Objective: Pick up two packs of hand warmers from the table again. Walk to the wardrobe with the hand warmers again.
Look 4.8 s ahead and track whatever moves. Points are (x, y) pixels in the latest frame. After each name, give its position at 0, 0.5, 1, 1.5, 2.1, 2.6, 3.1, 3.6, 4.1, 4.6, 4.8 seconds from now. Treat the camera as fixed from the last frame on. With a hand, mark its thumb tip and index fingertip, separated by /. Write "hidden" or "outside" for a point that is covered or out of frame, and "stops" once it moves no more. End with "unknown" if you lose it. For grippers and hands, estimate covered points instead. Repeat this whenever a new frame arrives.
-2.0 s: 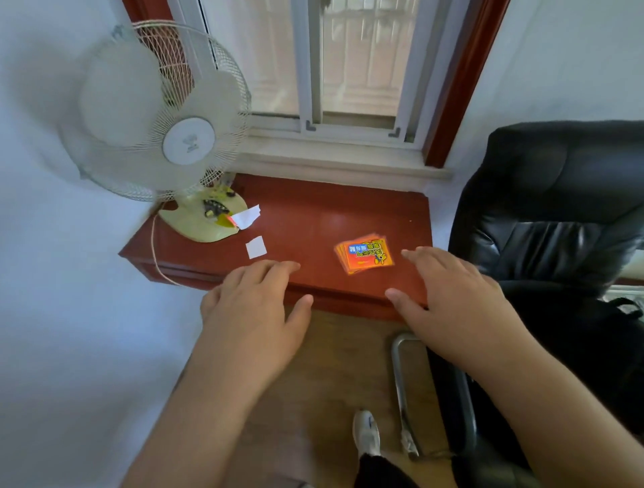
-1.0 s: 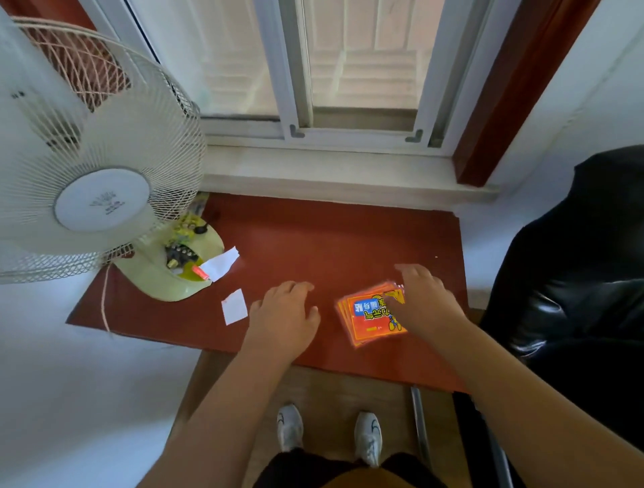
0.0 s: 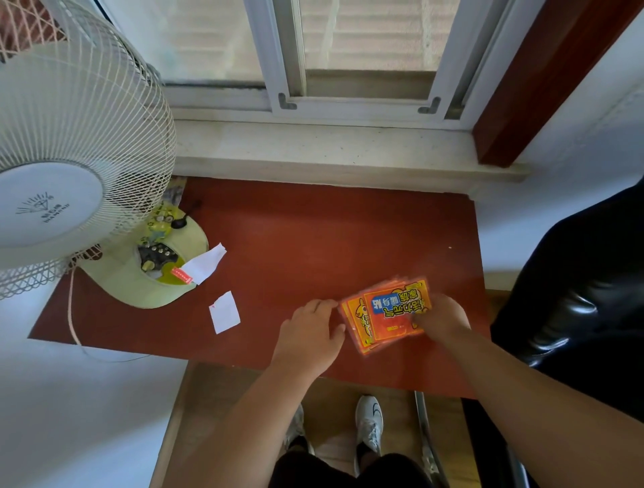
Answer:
orange hand warmer pack: (399, 309) (363, 305) (328, 316) (320, 322) (318, 324) (324, 289) (352, 267) (344, 219) (475, 333) outside hidden
orange hand warmer pack: (366, 320) (366, 320) (384, 314) (377, 321) (382, 340) (436, 300) (505, 309) (506, 257) outside hidden hidden
left hand: (342, 321)/(337, 299) (356, 321)/(342, 283) (318, 319)/(319, 314) (312, 326)/(310, 315) (309, 328)/(307, 319) (316, 294)/(316, 286) (344, 271)/(345, 251) (331, 218)/(335, 190) (458, 309)/(476, 300) outside unknown
right hand: (411, 320)/(415, 311) (387, 299)/(379, 293) (365, 318)/(375, 304) (375, 344)/(390, 304) (386, 341)/(396, 342) (412, 295)/(418, 273) (438, 277)/(442, 251) (488, 250)/(490, 229) (609, 483)/(633, 468) unknown

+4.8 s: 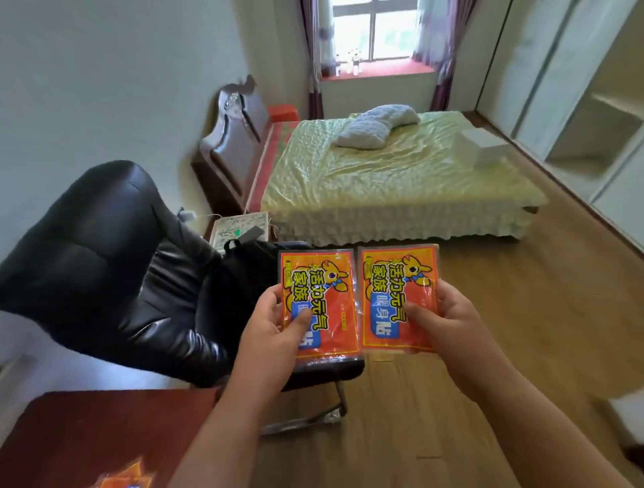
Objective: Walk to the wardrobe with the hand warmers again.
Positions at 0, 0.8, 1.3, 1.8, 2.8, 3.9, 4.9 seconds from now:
orange hand warmer pack: (320, 305) (472, 253) (485, 192) (484, 173) (564, 130) (574, 87) (636, 71)
orange hand warmer pack: (399, 298) (550, 271) (558, 213) (561, 199) (635, 139) (626, 99) outside
left hand: (307, 311)/(304, 291) (463, 256)/(463, 240) (474, 192)/(477, 180) (475, 172)/(479, 162) (555, 129)/(558, 121) (567, 87)/(571, 81) (630, 71)/(634, 66)
right hand: (407, 306)/(402, 287) (555, 278)/(559, 259) (561, 217)/(566, 204) (562, 202)/(566, 193) (638, 141)/(642, 134) (629, 98)/(634, 95) outside

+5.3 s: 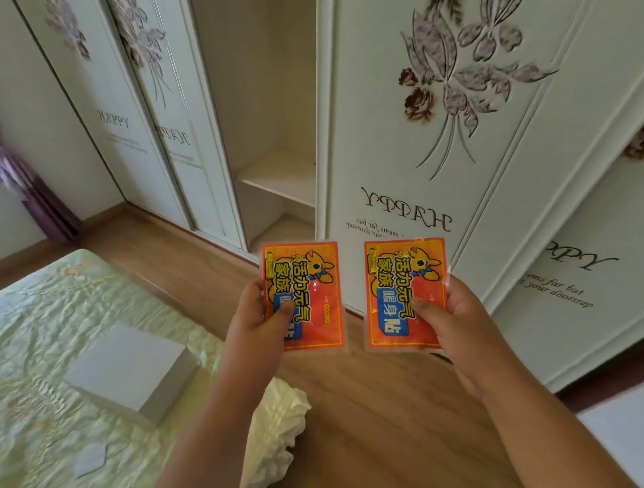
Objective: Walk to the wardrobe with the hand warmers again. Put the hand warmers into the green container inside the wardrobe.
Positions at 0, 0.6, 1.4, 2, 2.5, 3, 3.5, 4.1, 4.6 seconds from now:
orange hand warmer pack: (303, 296) (249, 251) (275, 186) (230, 156) (189, 150) (180, 109) (217, 81) outside outside
orange hand warmer pack: (406, 294) (339, 240) (337, 172) (284, 145) (240, 139) (223, 110) (247, 78) outside outside
left hand: (288, 299)/(287, 285) (237, 255)/(235, 243) (269, 190)/(266, 181) (224, 158)/(221, 152) (184, 153)/(180, 145) (175, 111)/(173, 105) (211, 83)/(210, 77) outside outside
right hand: (411, 293)/(408, 279) (342, 238)/(340, 228) (341, 172)/(336, 165) (287, 144)/(283, 139) (243, 139)/(238, 134) (225, 111)/(222, 106) (250, 80)/(246, 72) outside outside

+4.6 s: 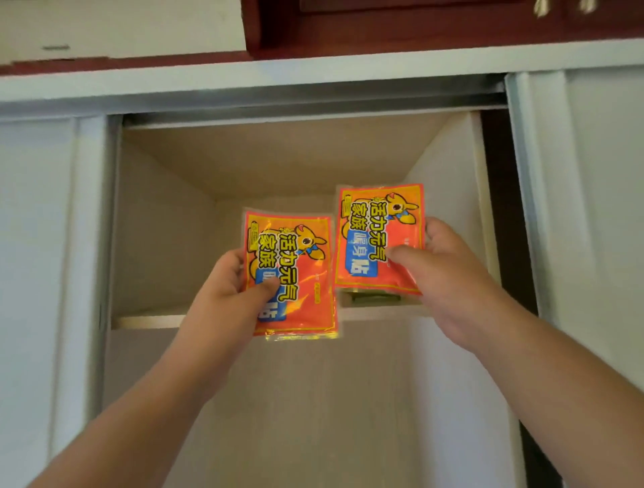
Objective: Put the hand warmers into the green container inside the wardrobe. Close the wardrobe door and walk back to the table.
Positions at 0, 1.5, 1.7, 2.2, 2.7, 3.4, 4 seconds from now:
orange hand warmer pack: (290, 275) (337, 236) (351, 238) (372, 251) hidden hidden hidden
left hand: (276, 279)/(277, 261) (329, 240)/(322, 229) (347, 244)/(344, 234) (359, 245)/(360, 247) (364, 255)/(358, 244) (353, 349)/(337, 317) outside
right hand: (388, 255)/(384, 230) (359, 275)/(348, 250) (371, 256)/(365, 251) (391, 241)/(385, 240) (385, 254)/(380, 240) (372, 343)/(380, 304) outside

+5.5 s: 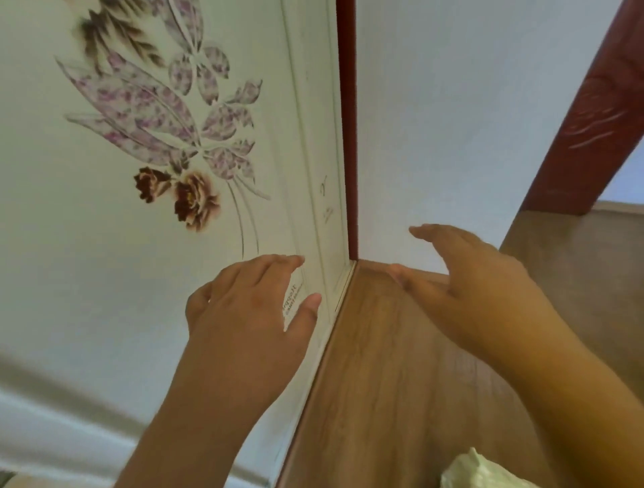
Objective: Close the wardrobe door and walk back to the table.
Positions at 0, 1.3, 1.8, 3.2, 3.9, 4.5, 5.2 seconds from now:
left hand: (316, 287)/(303, 246) (551, 136)/(551, 118) (623, 120)/(620, 108) outside outside outside outside
right hand: (387, 262)/(406, 217) (601, 150)/(643, 136) outside outside outside outside outside

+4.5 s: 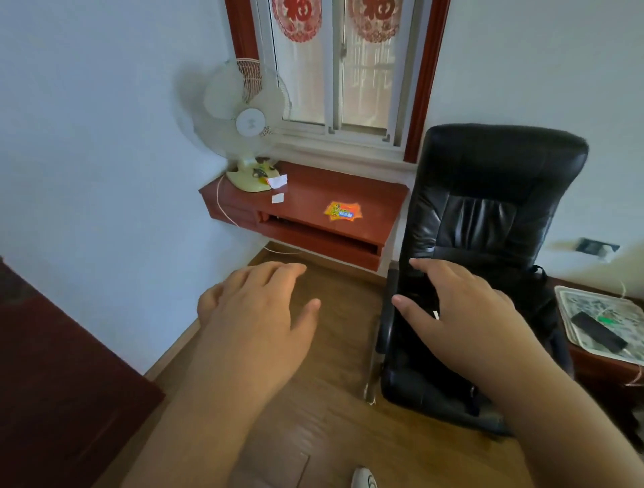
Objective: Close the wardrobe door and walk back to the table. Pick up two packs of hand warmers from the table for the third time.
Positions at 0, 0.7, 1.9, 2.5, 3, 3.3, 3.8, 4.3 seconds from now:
left hand: (320, 291)/(306, 252) (290, 190)/(280, 177) (316, 115)/(316, 108) (330, 123)/(329, 117) (331, 126)/(332, 120) (329, 134)/(331, 130) (325, 176)/(328, 173) (323, 206)/(328, 202)
right hand: (390, 291)/(409, 249) (338, 185)/(346, 168) (346, 122)/(363, 114) (354, 127)/(367, 122) (352, 127)/(366, 122) (350, 136)/(363, 132) (346, 180)/(354, 179) (341, 210)/(348, 207)

